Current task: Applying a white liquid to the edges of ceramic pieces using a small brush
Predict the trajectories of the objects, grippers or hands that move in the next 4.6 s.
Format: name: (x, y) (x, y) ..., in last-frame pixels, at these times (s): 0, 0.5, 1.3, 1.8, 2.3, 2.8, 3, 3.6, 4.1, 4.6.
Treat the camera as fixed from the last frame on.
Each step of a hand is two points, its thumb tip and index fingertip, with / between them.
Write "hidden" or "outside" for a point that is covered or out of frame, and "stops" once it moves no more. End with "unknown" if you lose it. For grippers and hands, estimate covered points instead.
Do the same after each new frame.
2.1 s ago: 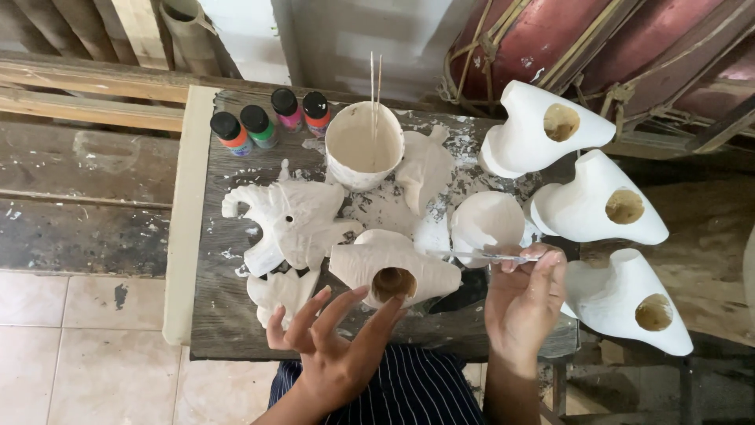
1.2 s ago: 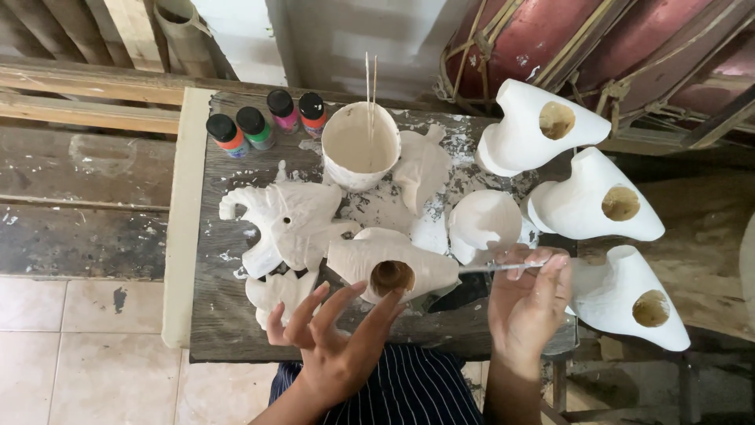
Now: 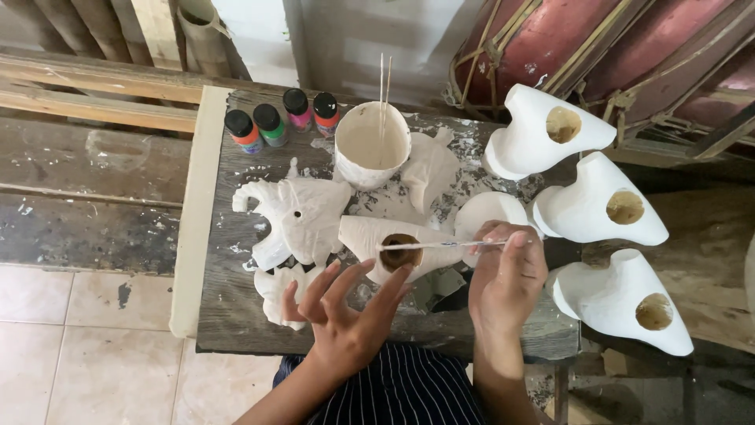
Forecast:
small thin paintbrush: (448, 244) (458, 246) (365, 120) (414, 123) (501, 249) (532, 272) (559, 283) (479, 250) (471, 250) (478, 248)
white ceramic torso piece with neck hole: (399, 247) (403, 240) (402, 241) (402, 241) (401, 234) (405, 245) (425, 256) (410, 251) stops
left hand: (414, 284)/(409, 271) (420, 273)/(409, 261) (365, 310)/(338, 292) (419, 293)/(326, 244) (411, 267)/(338, 239) (424, 289)/(342, 248) (432, 314)/(367, 260) (427, 303)/(354, 247) (408, 308)/(360, 267) (395, 319)/(414, 302)
right hand: (520, 239)/(502, 242) (515, 229)/(487, 240) (365, 125)/(357, 137) (447, 109)/(427, 107) (580, 268)/(564, 267) (611, 304)/(591, 299) (628, 311)/(607, 303) (529, 263)/(516, 265) (515, 261)/(500, 254) (525, 256)/(508, 249)

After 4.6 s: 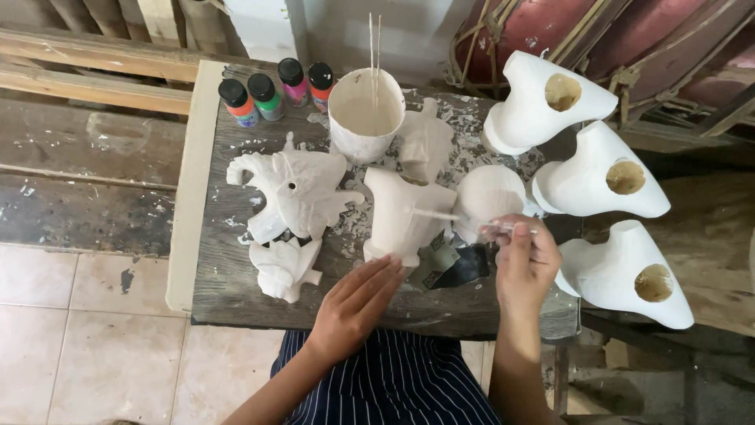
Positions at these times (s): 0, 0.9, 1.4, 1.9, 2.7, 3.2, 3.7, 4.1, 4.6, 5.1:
small thin paintbrush: (472, 221) (469, 232) (473, 158) (415, 51) (388, 80) (374, 95) (465, 214) (462, 227) (472, 218) (476, 202)
left hand: (386, 289)/(405, 272) (384, 288)/(405, 272) (391, 282)/(408, 266) (389, 265)/(403, 266) (394, 264)/(399, 267) (392, 273)/(401, 265) (380, 278)/(402, 261) (380, 280)/(405, 261) (386, 281)/(406, 260) (390, 281)/(408, 259)
right hand: (519, 228)/(503, 222) (515, 230)/(501, 230) (526, 160)/(507, 158) (441, 9)/(430, 34) (351, 101)/(354, 106) (379, 81)/(373, 88) (518, 207)/(498, 214) (510, 220)/(491, 225) (525, 221)/(507, 222) (528, 209)/(507, 210)

